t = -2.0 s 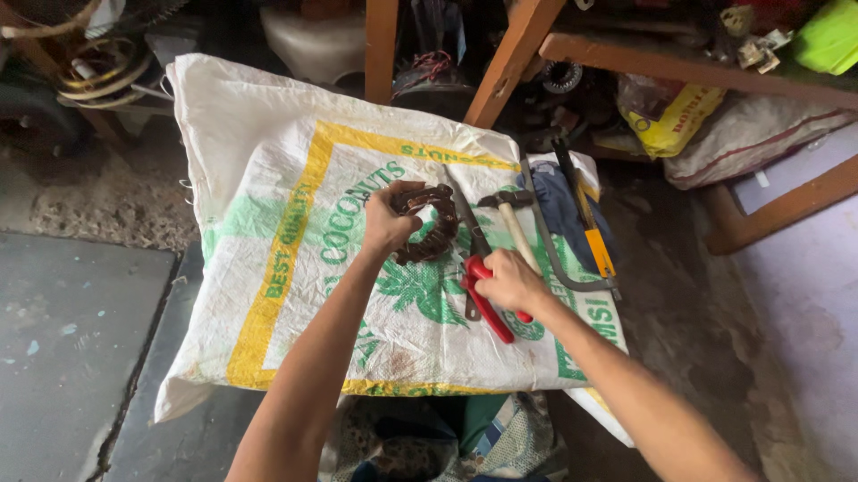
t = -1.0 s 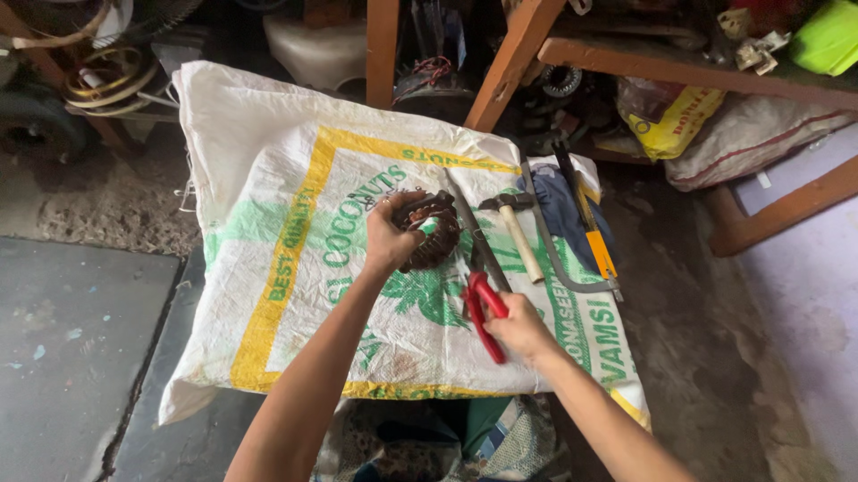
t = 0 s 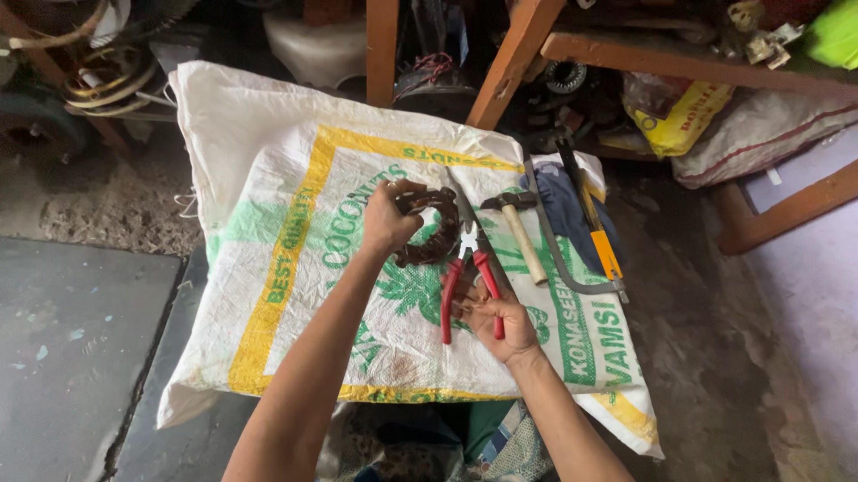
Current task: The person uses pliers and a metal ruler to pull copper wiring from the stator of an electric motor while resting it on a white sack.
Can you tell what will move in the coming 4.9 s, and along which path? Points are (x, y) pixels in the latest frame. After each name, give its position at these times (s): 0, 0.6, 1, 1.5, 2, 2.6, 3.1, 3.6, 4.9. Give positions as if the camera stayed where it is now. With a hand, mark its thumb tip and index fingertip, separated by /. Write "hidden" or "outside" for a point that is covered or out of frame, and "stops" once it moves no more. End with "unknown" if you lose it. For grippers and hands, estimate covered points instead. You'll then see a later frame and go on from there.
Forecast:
red-handled pliers: (471, 272) (487, 283) (483, 282) (484, 282) (474, 284) (480, 291) (458, 297) (490, 269) (471, 296)
left hand: (414, 219)/(418, 192) (412, 213)/(419, 190) (412, 215)/(418, 191) (410, 215)/(417, 194) (403, 217)/(416, 190) (405, 218)/(421, 193) (390, 222)/(402, 194) (393, 221)/(406, 193) (388, 226)/(400, 195)
right hand: (481, 309)/(484, 297) (493, 314)/(476, 297) (491, 311)/(474, 295) (497, 314)/(485, 297) (479, 317)/(480, 312) (498, 329)/(500, 308) (473, 337)/(478, 327) (518, 284)/(513, 274) (473, 321)/(476, 319)

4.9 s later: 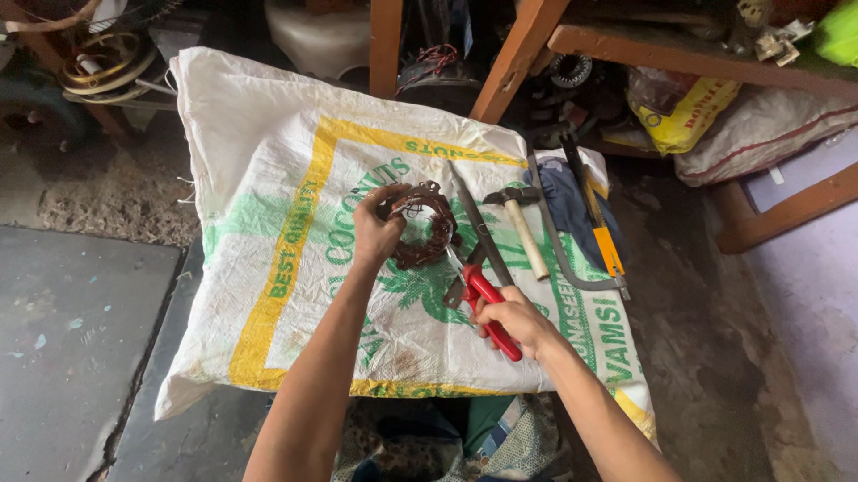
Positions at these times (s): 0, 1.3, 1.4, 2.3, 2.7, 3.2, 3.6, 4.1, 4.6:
motor stator with copper windings: (421, 225) (431, 241) (431, 242) (436, 237) (437, 244) (439, 241) (436, 241) stops
red-handled pliers: (477, 291) (468, 306) (467, 305) (489, 290) (498, 260) (497, 254) (495, 251) (491, 275) (489, 278)
left hand: (393, 219)/(406, 188) (412, 229)/(427, 215) (414, 229)/(426, 215) (418, 224)/(428, 210) (419, 228)/(431, 211) (421, 226)/(434, 210) (423, 223)/(435, 212) (422, 222)/(434, 209) (417, 221)/(427, 205)
right hand: (478, 316)/(482, 313) (468, 324)/(456, 330) (466, 323)/(454, 331) (520, 306)/(517, 291) (516, 266)/(514, 256) (518, 257)/(520, 248) (517, 251)/(523, 244) (519, 284)/(513, 278) (506, 301)/(508, 304)

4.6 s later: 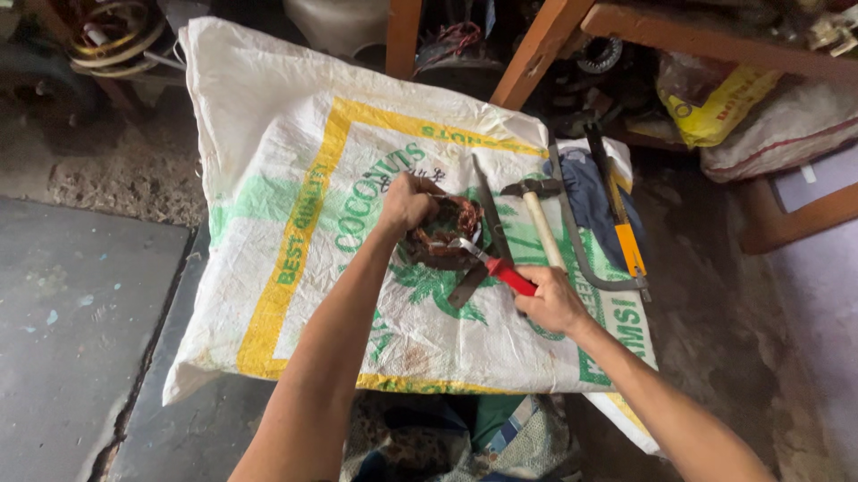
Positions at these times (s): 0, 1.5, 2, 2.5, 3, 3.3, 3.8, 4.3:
red-handled pliers: (504, 272) (517, 268) (497, 278) (496, 283) (469, 289) (465, 292) (508, 242) (503, 262)
long dark metal file: (497, 233) (496, 252) stops
left hand: (430, 209)/(441, 193) (424, 205)/(431, 188) (416, 214)/(422, 192) (410, 215)/(423, 189) (417, 216)/(428, 194) (419, 219)/(433, 198) (425, 209)/(428, 193) (421, 204)/(422, 189)
right hand: (520, 297)/(523, 300) (522, 303)/(515, 292) (506, 315)/(514, 297) (500, 317)/(497, 315) (487, 331)/(483, 322) (484, 337)/(454, 310) (511, 282)/(501, 275) (514, 300)/(520, 282)

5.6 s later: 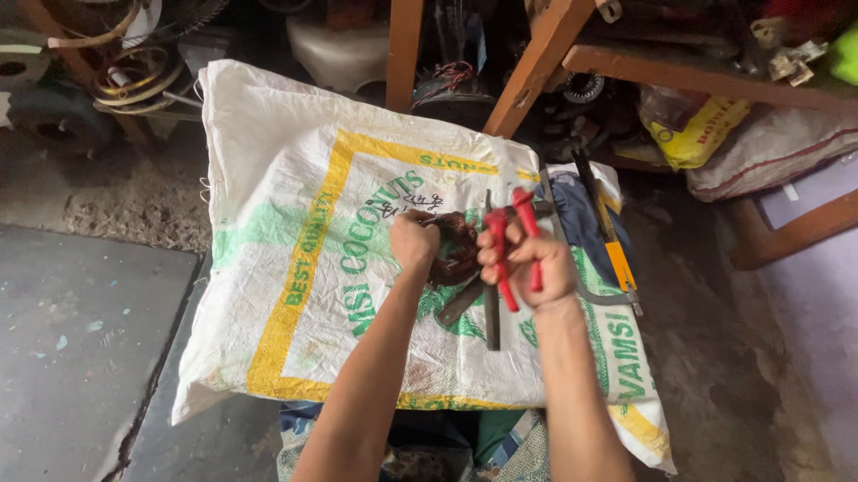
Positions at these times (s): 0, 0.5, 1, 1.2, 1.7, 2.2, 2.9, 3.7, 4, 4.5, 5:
motor stator with copper windings: (450, 248) (447, 248) (433, 233) (440, 233) (447, 234) stops
red-handled pliers: (511, 228) (523, 259) (548, 257) (551, 253) (508, 296) (500, 298) (505, 292) stops
left hand: (427, 228)/(429, 217) (422, 228)/(425, 215) (423, 216)/(437, 199) (439, 224)/(436, 193) (443, 217)/(439, 196) (447, 218)/(447, 198) (445, 218)/(446, 201) stops
right hand: (516, 257)/(520, 246) (529, 288)/(535, 284) (548, 302)/(565, 275) (539, 298)/(564, 270) (512, 329)/(507, 311) (511, 334)/(513, 328) (508, 322)/(505, 310) (497, 306)/(515, 295) (498, 304)/(510, 303) (487, 309)/(515, 312) (488, 311)/(520, 313)

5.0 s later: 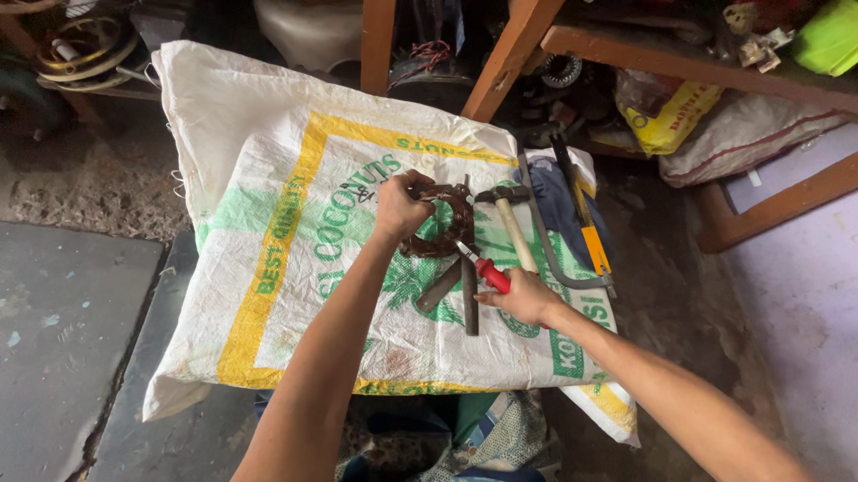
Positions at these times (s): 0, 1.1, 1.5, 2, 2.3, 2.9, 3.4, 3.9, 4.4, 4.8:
red-handled pliers: (492, 274) (494, 271) (488, 274) (485, 273) (484, 271) (485, 274) (520, 235) (539, 209) (496, 241) (482, 276)
right hand: (476, 299)/(508, 300) (505, 295)/(509, 284) (473, 287)/(502, 289) (462, 302)/(503, 296) (461, 303)/(499, 290) (481, 290)/(497, 292) (504, 228)/(502, 219) (512, 209)/(523, 206) (488, 257)/(500, 233) (488, 301)/(498, 294)

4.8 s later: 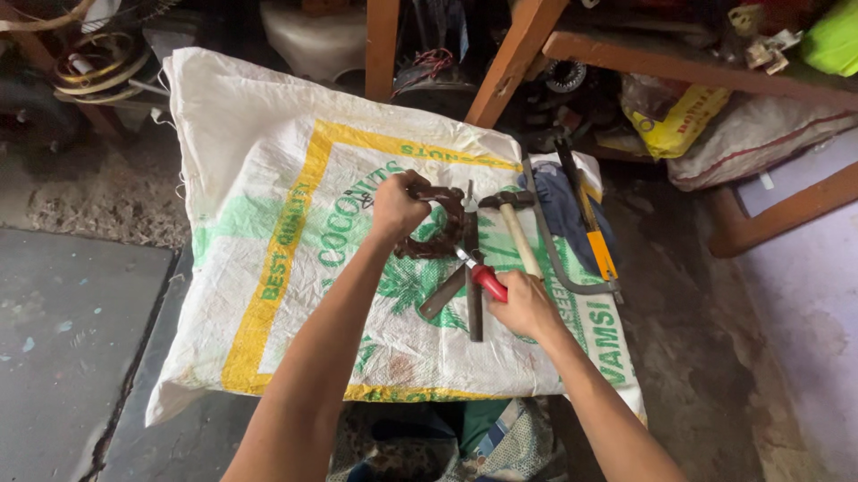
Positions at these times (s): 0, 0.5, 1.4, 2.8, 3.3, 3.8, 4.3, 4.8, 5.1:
right hand: (493, 306)/(502, 298) (491, 304)/(495, 296) (490, 306)/(486, 294) (470, 307)/(492, 300) (495, 308)/(496, 297) (498, 308)/(488, 302) (501, 297)/(489, 289) (494, 301)/(484, 293) (492, 290)/(489, 285)

